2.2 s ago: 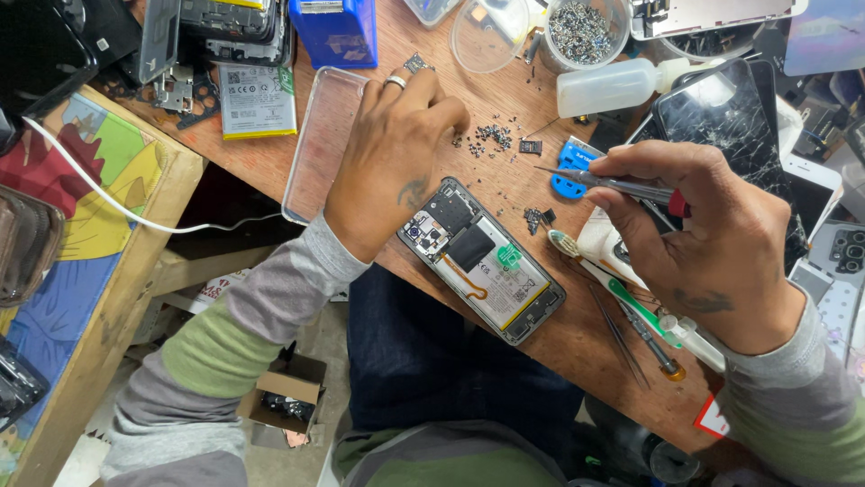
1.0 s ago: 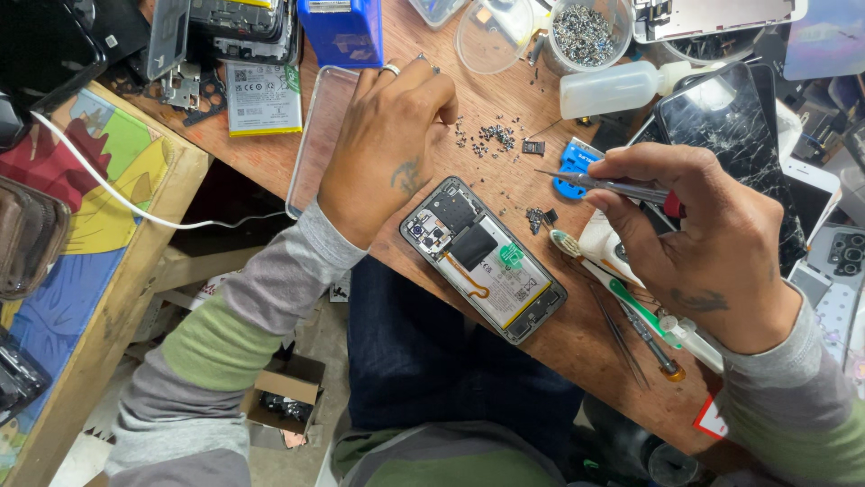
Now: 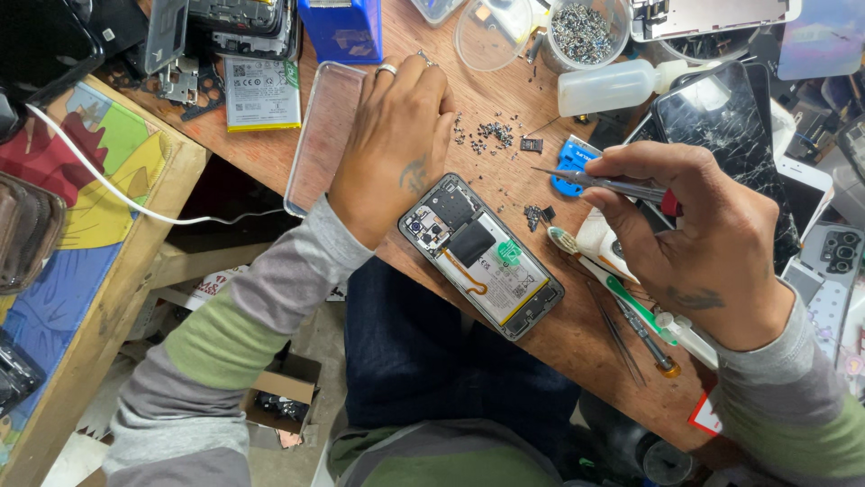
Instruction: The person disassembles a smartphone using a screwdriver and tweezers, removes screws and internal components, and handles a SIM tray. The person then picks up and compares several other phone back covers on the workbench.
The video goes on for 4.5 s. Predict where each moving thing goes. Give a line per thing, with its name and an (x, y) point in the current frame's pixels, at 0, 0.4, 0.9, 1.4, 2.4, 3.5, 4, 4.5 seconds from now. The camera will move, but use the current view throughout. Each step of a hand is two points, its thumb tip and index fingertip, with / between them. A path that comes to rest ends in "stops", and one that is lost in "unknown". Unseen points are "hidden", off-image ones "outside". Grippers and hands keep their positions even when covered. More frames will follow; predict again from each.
silver precision screwdriver with red cap: (619, 185) (630, 181) (633, 187) (636, 186) (623, 265) (621, 262) (613, 273) (607, 274)
tiny screw: hidden hidden (496, 175) (505, 185) (567, 260) hidden hidden hidden
left hand: (454, 113)/(442, 104) (451, 144)/(435, 139) (494, 189)/(480, 168) (500, 193)/(484, 169) (518, 270)/(591, 223) (532, 274)/(561, 230) (534, 300)/(561, 234) (534, 301)/(557, 237)
right hand: (589, 193)/(617, 153) (594, 186)/(643, 145) (599, 192)/(667, 146) (600, 193)/(665, 157) (590, 266)/(623, 236) (599, 266)/(605, 221) (583, 267)/(596, 241) (585, 274)/(594, 245)

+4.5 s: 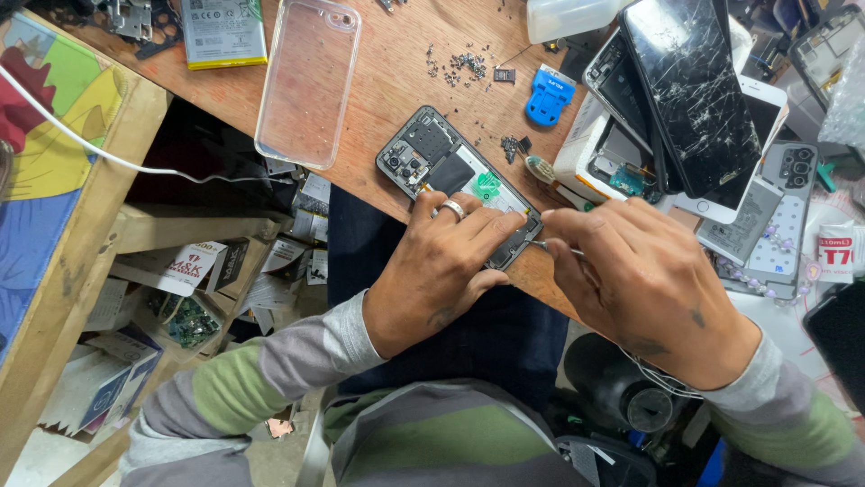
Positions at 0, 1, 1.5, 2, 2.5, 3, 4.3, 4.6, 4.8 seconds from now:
silver precision screwdriver with red cap: (570, 250) (633, 247) (636, 238) (638, 231) (635, 229) (666, 231) (683, 197) stops
left hand: (504, 284)/(522, 216) (495, 87)/(474, 88) (490, 72)/(477, 67) (482, 92)/(476, 88) (478, 83)/(471, 78) (494, 204)/(485, 181) (476, 80)/(468, 79) (460, 77)/(470, 66) (466, 66)/(474, 68)
right hand: (549, 252)/(556, 220) (594, 253)/(623, 219) (597, 241)/(628, 205) (605, 235)/(635, 198) (601, 234)/(633, 198) (628, 228)/(690, 184) (645, 201)/(720, 158) (647, 197)/(719, 154) (643, 192)/(716, 150)

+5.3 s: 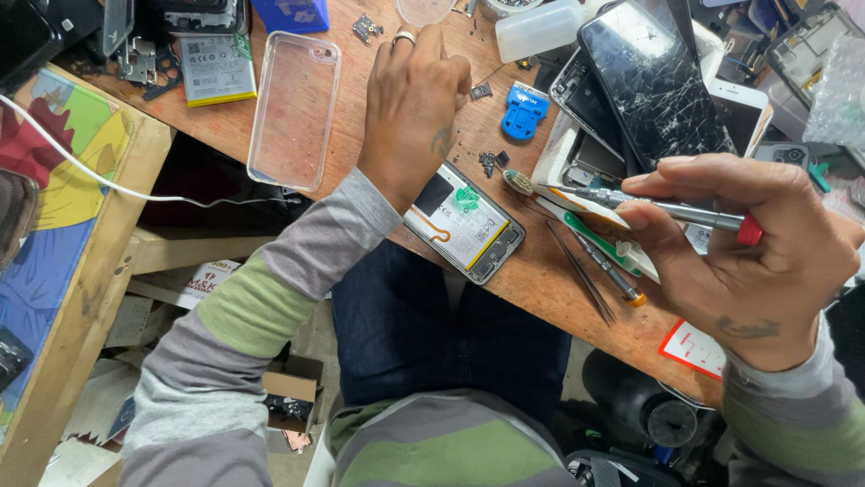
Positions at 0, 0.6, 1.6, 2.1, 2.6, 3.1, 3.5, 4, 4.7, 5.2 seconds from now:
silver precision screwdriver with red cap: (662, 207) (659, 205) (652, 204) (600, 228) (572, 232) (568, 237) (581, 239) (568, 264) stops
tiny screw: hidden hidden hidden hidden (467, 218) (460, 219) (462, 220) (460, 240) (464, 234) (491, 250)
left hand: (461, 88)/(458, 94) (445, 87)/(449, 90) (464, 89)/(463, 88) (458, 198)/(448, 187) (464, 221)/(452, 199) (452, 224)/(460, 208) (453, 224)/(456, 220) (448, 230)/(460, 229) (454, 230)/(464, 229) (466, 261)/(483, 240)
right hand: (617, 213)/(687, 164) (615, 205)/(682, 164) (604, 200)/(667, 158) (562, 225)/(606, 182) (544, 229)/(584, 205) (547, 238)/(589, 212) (556, 235)/(604, 210) (543, 264)/(583, 235) (542, 268)/(584, 245) (535, 271)/(565, 236)

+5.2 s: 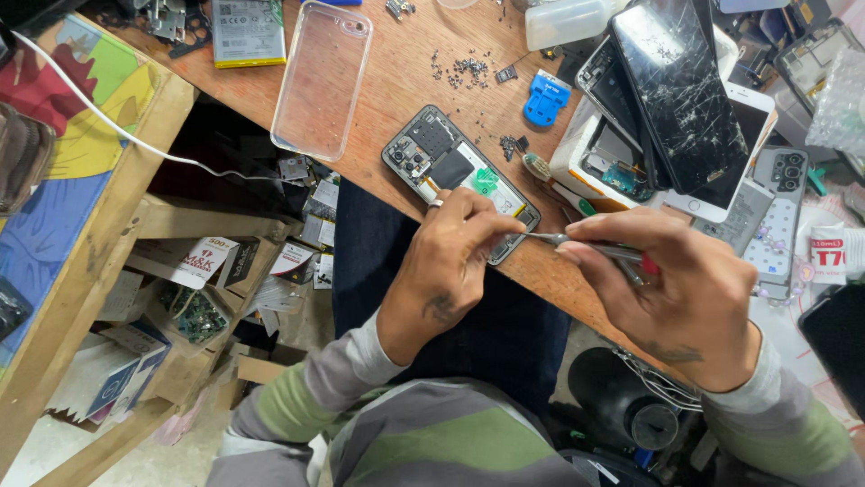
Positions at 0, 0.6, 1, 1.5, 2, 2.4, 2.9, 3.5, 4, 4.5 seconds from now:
silver precision screwdriver with red cap: (597, 249) (569, 247) (559, 245) (555, 235) (543, 246) (633, 237) (637, 228) stops
left hand: (494, 243)/(514, 224) (485, 258)/(511, 234) (498, 266)/(511, 230) (494, 272)/(505, 237) (500, 276)/(506, 242) (460, 111)/(461, 102) (437, 105)/(464, 98) (447, 112)/(456, 118) (464, 112)/(464, 104) (473, 97)/(466, 93)
right hand: (567, 254)/(602, 221) (536, 254)/(556, 227) (527, 256)/(542, 216) (537, 242)/(528, 197) (529, 268)/(543, 246) (605, 253)/(625, 216) (610, 243)/(630, 200) (610, 244)/(633, 203) (612, 243)/(631, 201) (610, 243)/(630, 197)

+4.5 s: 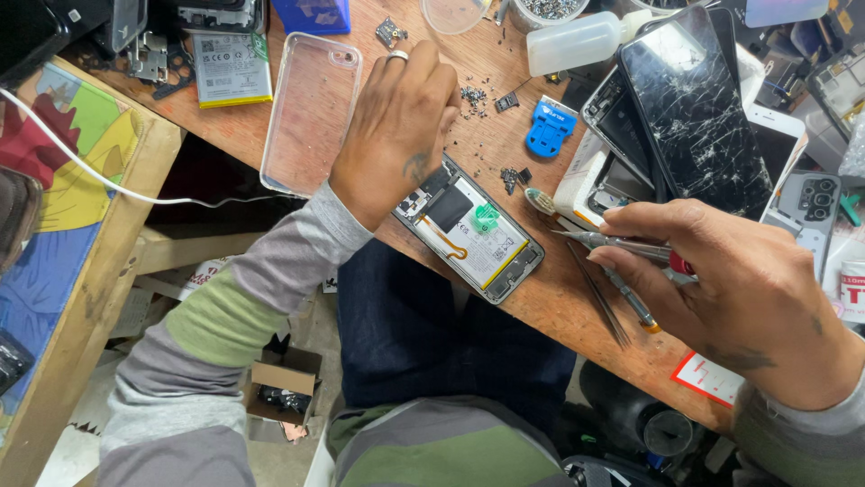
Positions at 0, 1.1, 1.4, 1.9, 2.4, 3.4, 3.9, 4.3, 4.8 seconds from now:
silver precision screwdriver with red cap: (630, 248) (615, 273) (596, 282) (607, 287) (591, 284) (567, 280) (545, 267) (531, 277) (521, 286)
tiny screw: hidden (469, 226) (477, 244) (495, 253) (504, 260) (507, 271) hidden hidden hidden
left hand: (455, 107)/(447, 104) (459, 228)/(462, 223) (467, 242)/(476, 233) (484, 247)/(494, 242) (479, 254)/(494, 249) (507, 271)/(501, 265) (457, 287)/(494, 263) (460, 285)/(492, 259) (489, 295)/(485, 258)
right hand: (603, 263)/(622, 215) (586, 274)/(635, 236) (574, 286)/(617, 248) (574, 284)/(618, 246) (551, 288)/(598, 244) (537, 282)/(564, 258) (512, 279)/(536, 250) (506, 291)/(523, 263) (500, 297)/(505, 259)

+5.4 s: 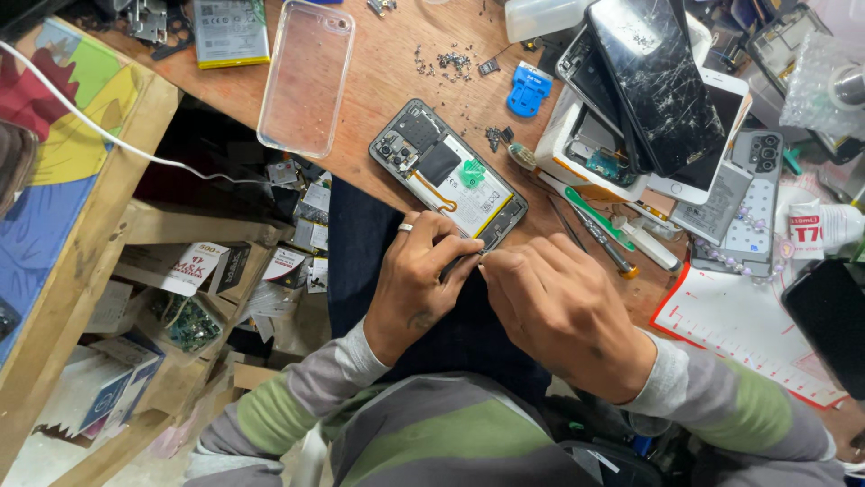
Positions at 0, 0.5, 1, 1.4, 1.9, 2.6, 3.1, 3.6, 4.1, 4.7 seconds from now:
silver precision screwdriver with red cap: (484, 268) (546, 270) (618, 236) (621, 231) (616, 232) (613, 217) (590, 248) (580, 259) (576, 239) (544, 240)
tiny screw: hidden hidden hidden hidden hidden hidden (480, 213) (472, 228) (502, 233) hidden
left hand: (477, 260)/(475, 243) (470, 243)/(470, 221) (422, 81)/(445, 70) (420, 94)/(448, 78) (445, 99)/(440, 90) (432, 80)/(410, 90) (476, 214)/(477, 210) (466, 230)/(470, 227) (471, 244)/(495, 226) (460, 257)/(488, 236)
right hand: (482, 281)/(492, 263) (522, 284)/(535, 251) (585, 248)/(613, 201) (590, 243)/(615, 200) (584, 245)/(611, 204) (589, 227)/(622, 185) (564, 246)/(613, 220) (548, 258)/(597, 231) (544, 247)/(581, 215) (512, 254)/(539, 227)

